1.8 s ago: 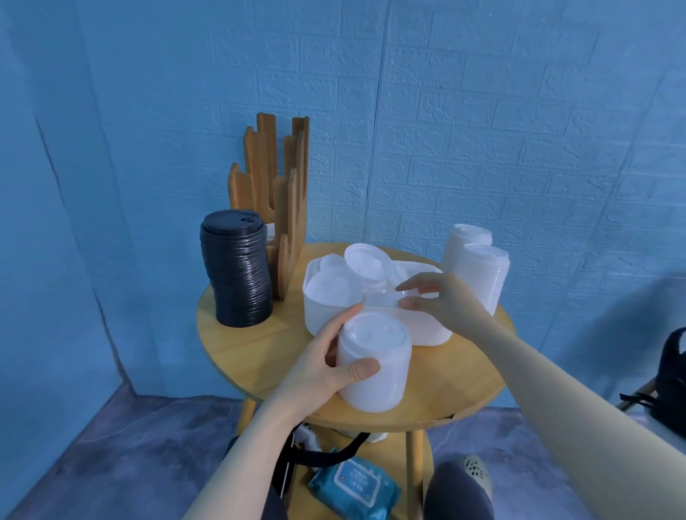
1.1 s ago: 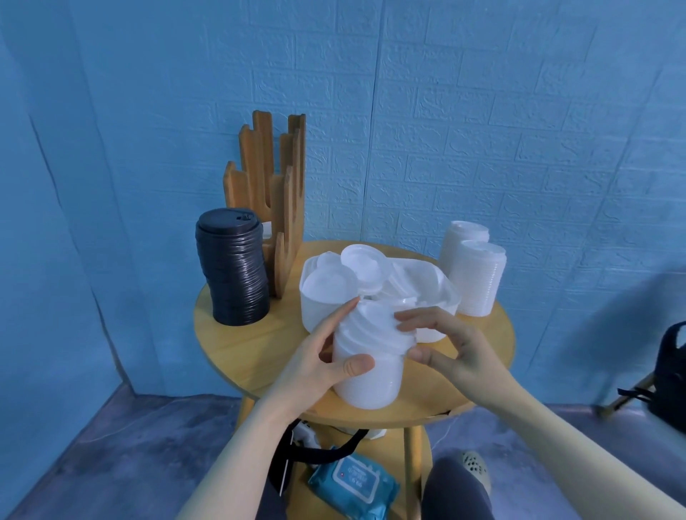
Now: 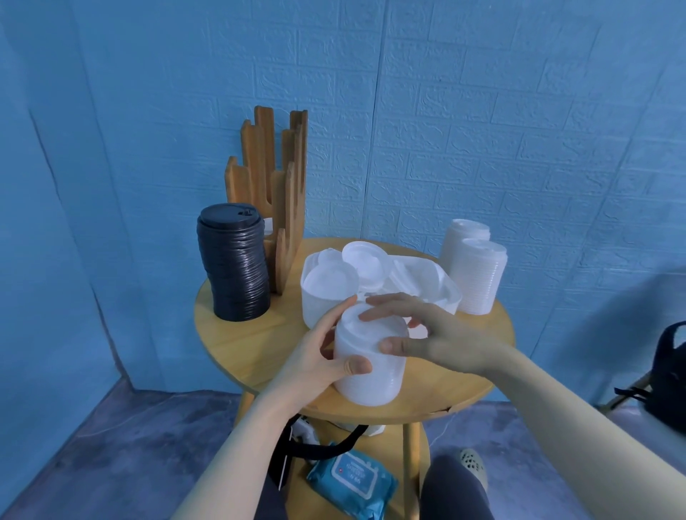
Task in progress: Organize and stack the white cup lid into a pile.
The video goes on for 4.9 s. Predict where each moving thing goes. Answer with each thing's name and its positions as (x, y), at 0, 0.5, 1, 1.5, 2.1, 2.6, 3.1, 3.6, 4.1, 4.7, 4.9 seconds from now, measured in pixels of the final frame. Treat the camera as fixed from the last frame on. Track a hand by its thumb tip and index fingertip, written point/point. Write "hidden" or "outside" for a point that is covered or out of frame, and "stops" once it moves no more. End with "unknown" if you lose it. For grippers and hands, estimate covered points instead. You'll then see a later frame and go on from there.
white cup lid: (329, 280) (329, 280) (329, 280) (354, 264) (395, 257) (377, 310) (372, 310) (367, 319) stops
left hand: (382, 367)/(361, 300) (381, 353)/(360, 297) (373, 355)/(360, 302) (380, 353)/(359, 299) (378, 355)/(354, 290) (374, 353)/(357, 291) (381, 354)/(351, 284) (377, 365)/(353, 288) (379, 356)/(359, 298) (376, 345)/(360, 298) (375, 344)/(361, 297)
right hand: (374, 344)/(360, 318) (375, 333)/(355, 321) (355, 292)/(346, 283) (374, 286)/(372, 281) (420, 260)/(411, 268) (394, 331)/(391, 303) (368, 337)/(361, 289) (354, 346)/(353, 306) (371, 336)/(358, 318) (412, 283)/(401, 274) (407, 295)/(403, 296)

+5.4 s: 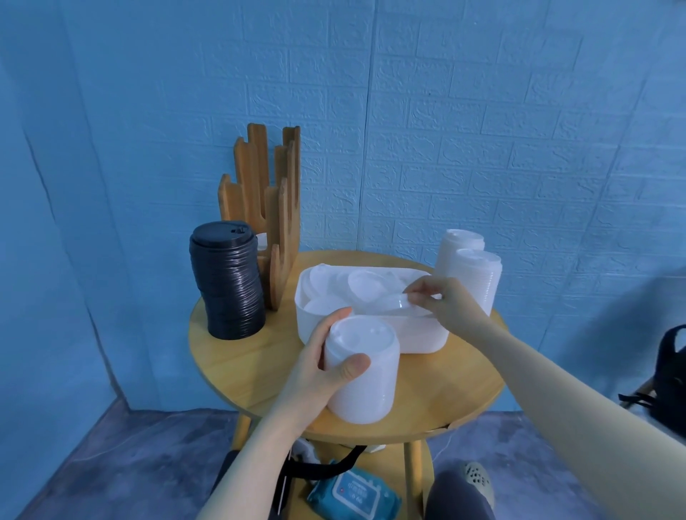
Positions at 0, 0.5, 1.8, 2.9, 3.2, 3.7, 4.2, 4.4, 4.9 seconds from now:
white cup lid: (390, 303) (396, 272) (365, 320) (362, 331) (362, 331) (362, 331) (362, 331) hidden hidden
white cup lid: hidden hidden hidden hidden hidden (385, 295) (381, 290) (374, 302) (366, 324)
left hand: (374, 363)/(353, 310) (373, 363)/(352, 307) (380, 370)/(341, 296) (380, 369)/(353, 311) (376, 366)/(351, 309) (375, 368)/(352, 307) (375, 370)/(352, 309) (377, 368)/(344, 296) (379, 366)/(346, 299)
right hand: (407, 296)/(404, 300) (429, 270)/(420, 275) (365, 331)/(356, 303) (389, 294)/(376, 292) (384, 292)/(364, 279) (393, 300)/(380, 287) (400, 295)/(403, 278) (390, 311)/(396, 294) (387, 330)/(368, 304)

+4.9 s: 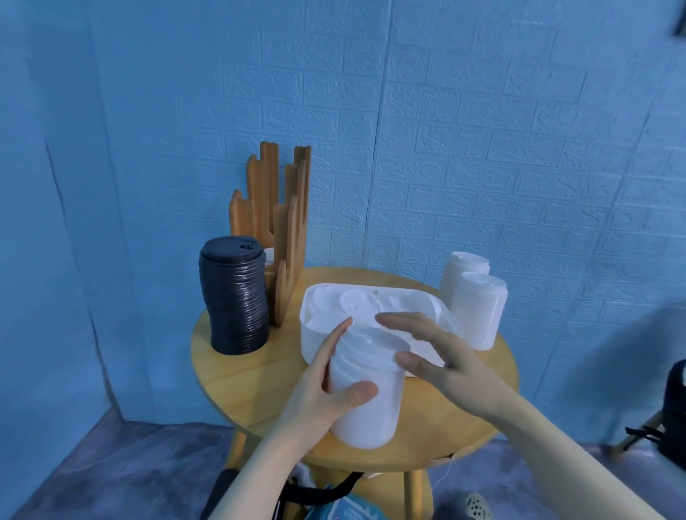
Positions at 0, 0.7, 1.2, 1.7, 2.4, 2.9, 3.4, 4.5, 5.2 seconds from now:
stack of white cup lids: (367, 393) (366, 395) (365, 390) (367, 387) (366, 386) (367, 391) (366, 388) (363, 382) (367, 371)
white cup lid: hidden hidden hidden (428, 317) (417, 294) (372, 335) (367, 343) stops
left hand: (384, 390)/(351, 320) (378, 403)/(353, 321) (380, 387)/(355, 329) (379, 381)/(354, 323) (378, 382)/(354, 324) (378, 381)/(332, 305) (374, 380)/(349, 318) (376, 371)/(349, 324) (374, 367)/(347, 325)
right hand: (393, 353)/(374, 326) (367, 369)/(354, 349) (398, 340)/(376, 338) (425, 302)/(435, 293) (427, 294)/(423, 276) (406, 343)/(386, 314) (380, 359)/(387, 353) (380, 352)/(360, 341) (377, 320)/(396, 296)

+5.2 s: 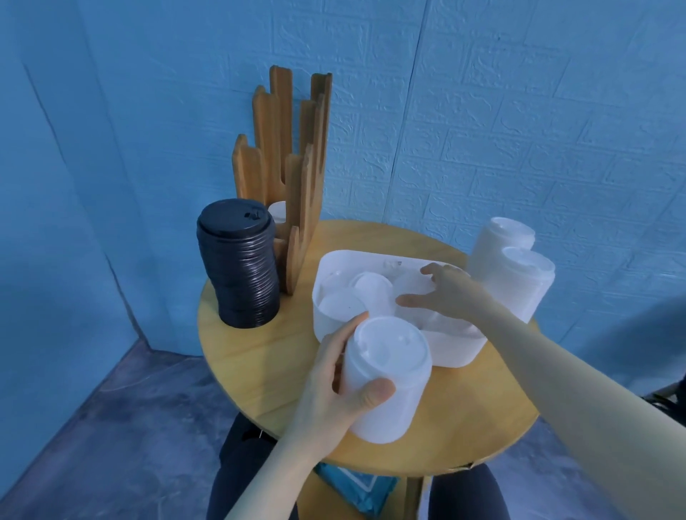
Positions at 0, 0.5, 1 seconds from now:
white cup lid: (413, 291) (412, 314) (391, 347)
right hand: (399, 297)/(422, 269) (424, 349)/(397, 280) (408, 382)/(358, 329)

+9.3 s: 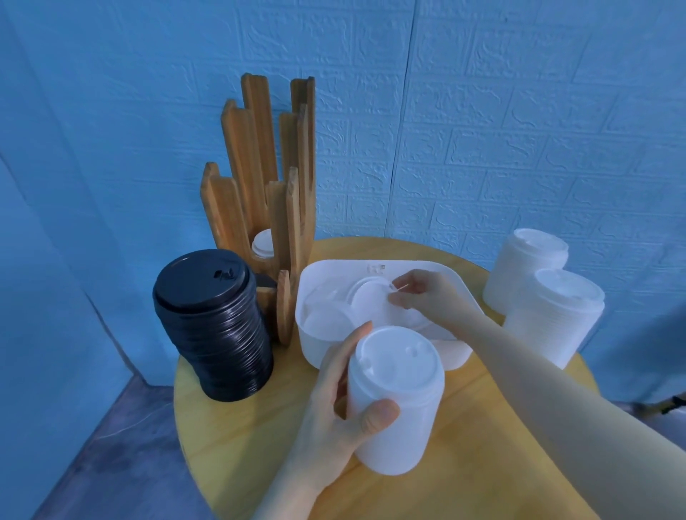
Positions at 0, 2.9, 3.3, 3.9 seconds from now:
white cup lid: (377, 302) (390, 358) stops
white cup lid: hidden (406, 306) (405, 306) (406, 267)
left hand: (407, 407)/(372, 326) (412, 401)/(375, 323) (410, 401)/(378, 318) (420, 408)/(374, 310)
right hand: (389, 298)/(392, 290) (423, 304)/(411, 286) (424, 317)/(413, 314) (427, 274)/(429, 273)

